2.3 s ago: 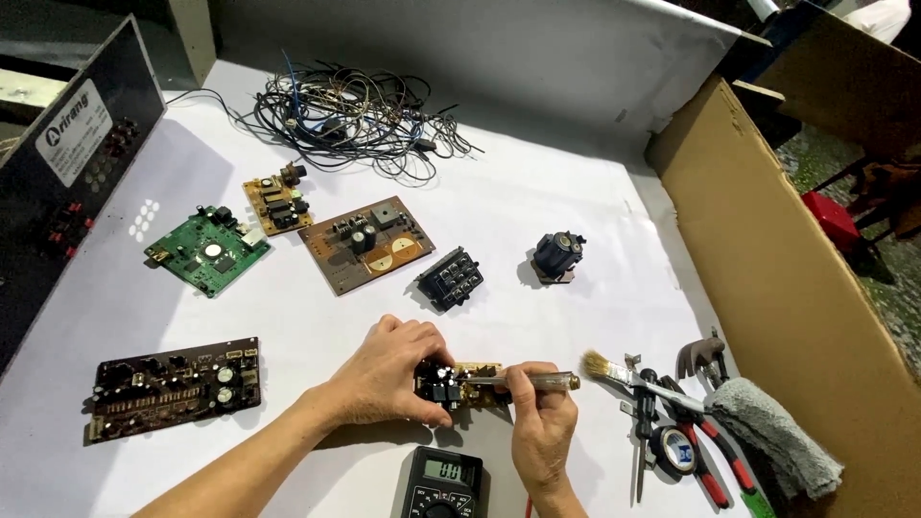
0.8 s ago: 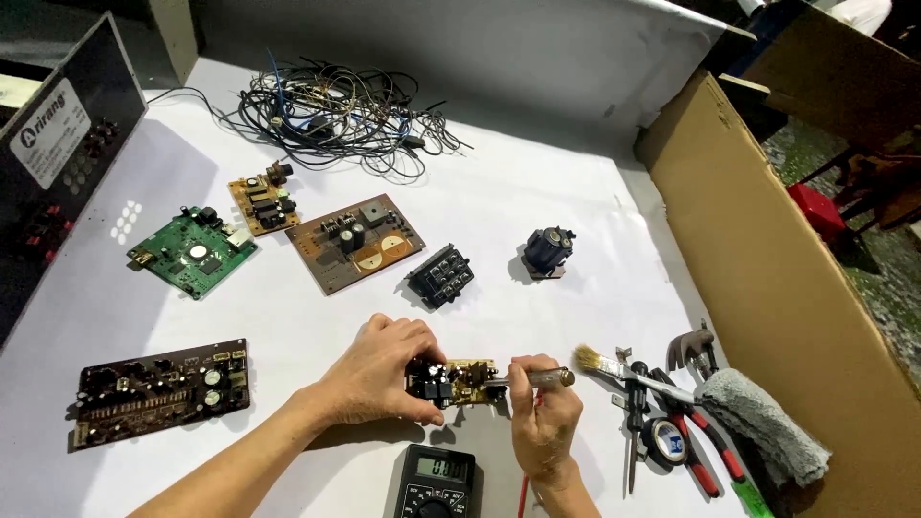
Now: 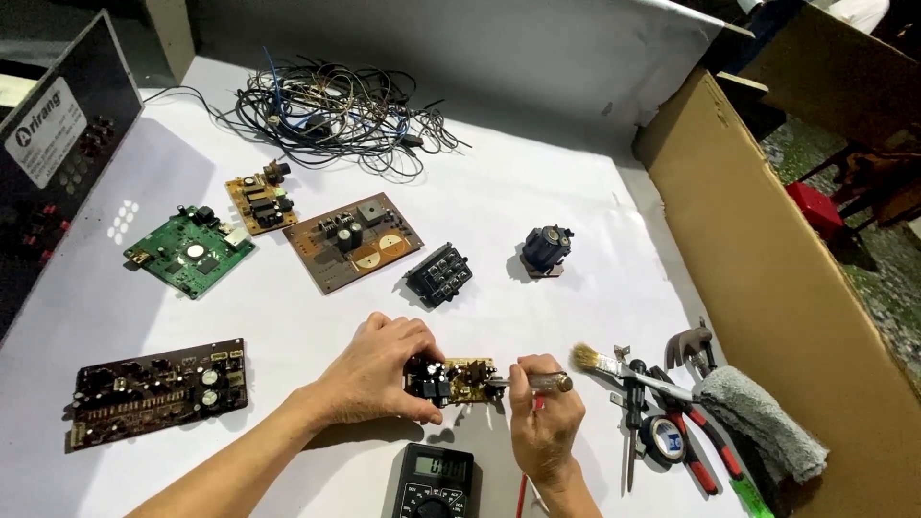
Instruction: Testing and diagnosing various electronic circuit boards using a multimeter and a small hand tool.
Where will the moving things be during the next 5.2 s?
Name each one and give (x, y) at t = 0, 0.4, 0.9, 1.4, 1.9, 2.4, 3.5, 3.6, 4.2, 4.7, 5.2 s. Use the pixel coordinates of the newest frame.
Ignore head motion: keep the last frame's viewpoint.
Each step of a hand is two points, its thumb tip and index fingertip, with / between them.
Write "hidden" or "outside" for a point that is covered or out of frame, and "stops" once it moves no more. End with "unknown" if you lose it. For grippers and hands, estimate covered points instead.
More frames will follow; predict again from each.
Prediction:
clear-handled tester screwdriver with red multimeter probe: (535, 383) (532, 382) (532, 391) (528, 379) (538, 384) (528, 385) (501, 406) (504, 405) (503, 402) (509, 388) (487, 394)
left hand: (446, 421)/(437, 367) (446, 421)/(437, 367) (446, 421)/(437, 367) (447, 421)/(438, 366) (447, 421)/(437, 367) (447, 420)/(439, 366) (446, 423)/(437, 366) (446, 424)/(437, 366) (446, 421)/(437, 366) (442, 423)/(438, 362) (427, 403)/(446, 360)
right hand: (520, 368)/(514, 377) (513, 371)/(510, 374) (512, 377)/(506, 383) (510, 372)/(506, 377) (517, 375)/(509, 380) (508, 376)/(506, 380) (475, 394)/(486, 399) (477, 392)/(490, 396) (474, 392)/(477, 394) (489, 380)/(485, 387) (461, 388)/(469, 391)

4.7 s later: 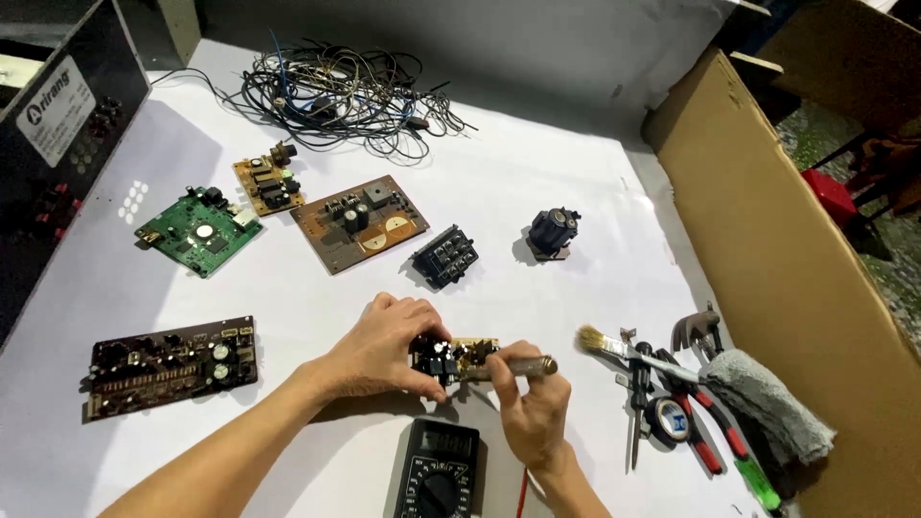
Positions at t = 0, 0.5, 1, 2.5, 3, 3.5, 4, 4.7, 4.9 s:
clear-handled tester screwdriver with red multimeter probe: (515, 368) (493, 375) (553, 363) (541, 373) (544, 368) (545, 372) (542, 373) (548, 381) (528, 385)
left hand: (448, 403)/(444, 344) (434, 385)/(452, 342) (443, 376)/(450, 335) (436, 391)/(446, 347) stops
right hand: (495, 360)/(491, 368) (468, 369)/(476, 372) (541, 351)/(534, 361) (522, 367)/(519, 370) (524, 361)/(519, 370) (525, 365)/(521, 373) (524, 364)/(522, 370) (529, 371)/(523, 378) (509, 375)/(506, 379)

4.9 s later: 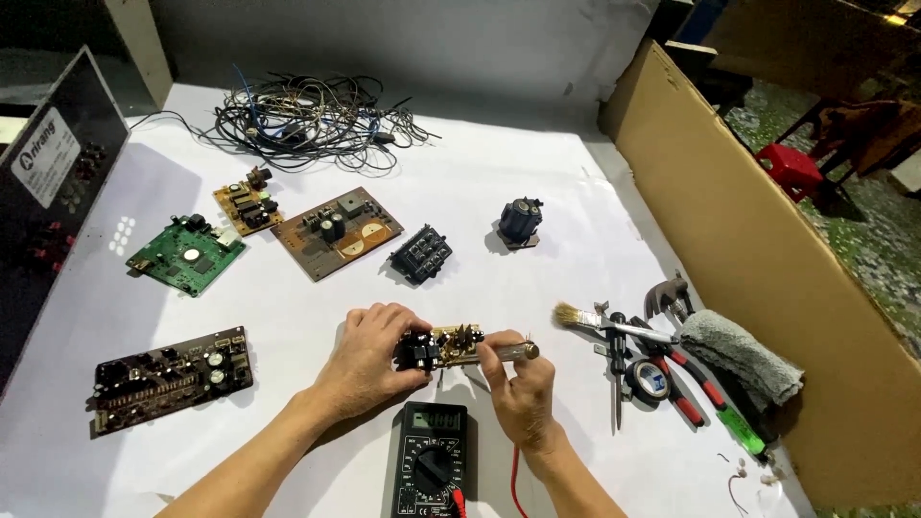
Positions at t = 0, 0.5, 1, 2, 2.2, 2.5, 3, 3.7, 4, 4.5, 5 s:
clear-handled tester screwdriver with red multimeter probe: (502, 354) (496, 356) (508, 351) (509, 346) (508, 350) (496, 355) (500, 358) (501, 353) (498, 356) (500, 355) (520, 347)

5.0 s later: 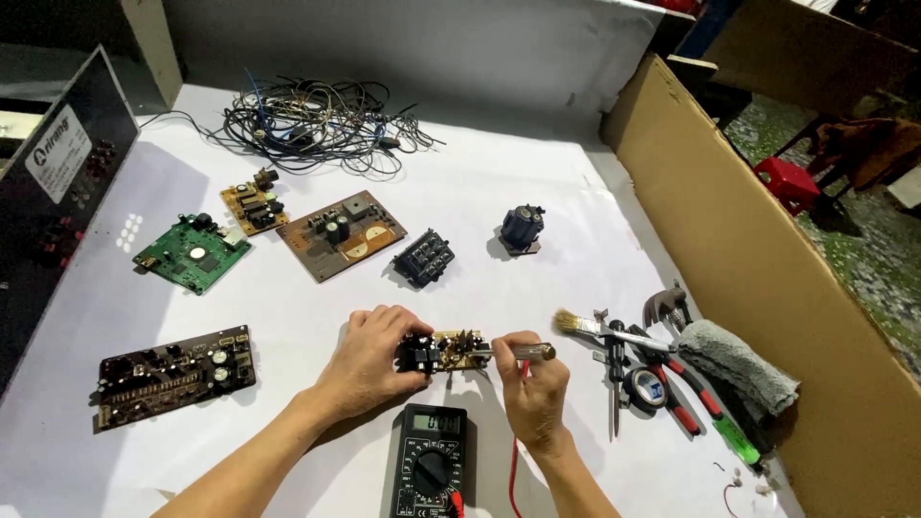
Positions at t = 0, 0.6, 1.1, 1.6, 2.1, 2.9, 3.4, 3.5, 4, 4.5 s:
clear-handled tester screwdriver with red multimeter probe: (520, 353) (513, 355) (514, 354) (518, 354) (519, 355) (522, 350) (524, 346) (524, 346) (524, 337) (528, 329)
right hand: (500, 345)/(499, 355) (493, 348)/(493, 351) (494, 345)/(495, 350) (496, 345)/(497, 349) (494, 345)/(494, 348) (497, 341)/(498, 342) (498, 338)/(500, 340) (498, 338)/(500, 339) (495, 332)/(498, 331) (507, 328)/(508, 328)

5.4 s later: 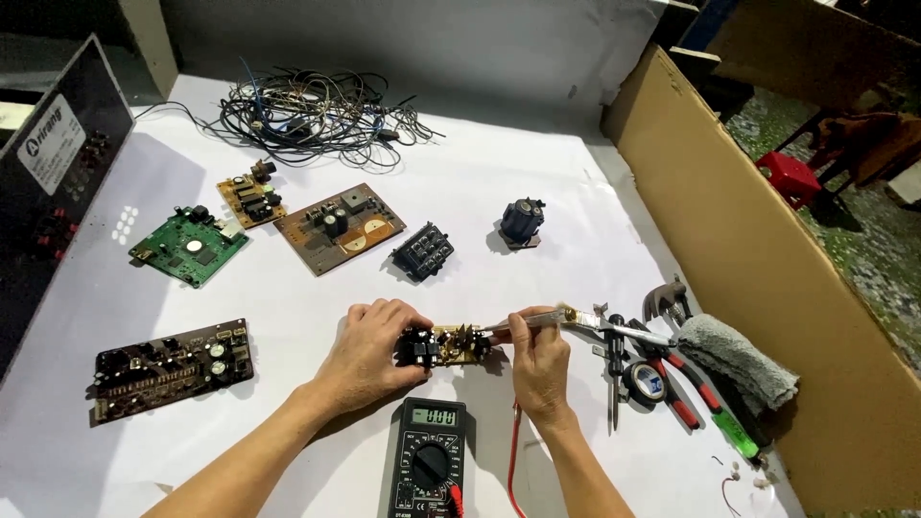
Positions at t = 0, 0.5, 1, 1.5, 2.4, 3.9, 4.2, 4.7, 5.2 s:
clear-handled tester screwdriver with red multimeter probe: (532, 321) (530, 319) (529, 318) (529, 319) (526, 319) (514, 326) (511, 328) (521, 329) (523, 323)
right hand: (514, 315)/(514, 320) (508, 315)/(510, 320) (506, 316)/(507, 320) (512, 315)/(514, 317) (506, 316)/(507, 320) (493, 324)/(497, 328) (490, 324)/(493, 329) (504, 324)/(504, 330) (502, 321)/(509, 327)

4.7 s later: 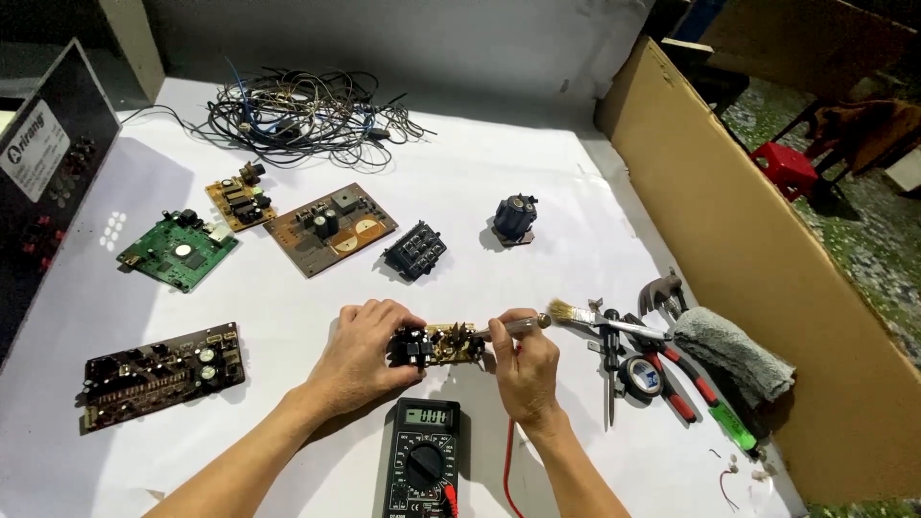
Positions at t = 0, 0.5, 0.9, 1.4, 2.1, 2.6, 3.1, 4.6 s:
clear-handled tester screwdriver with red multimeter probe: (515, 327) (517, 321) (522, 316) (516, 318) (494, 332) (497, 330) (503, 331) (505, 337)
right hand: (497, 322)/(497, 328) (496, 319)/(502, 325) (504, 311)/(509, 318) (496, 315)/(503, 320) (477, 331)/(484, 334) (478, 332)/(480, 333) (482, 334)/(482, 332) (487, 336)/(487, 339)

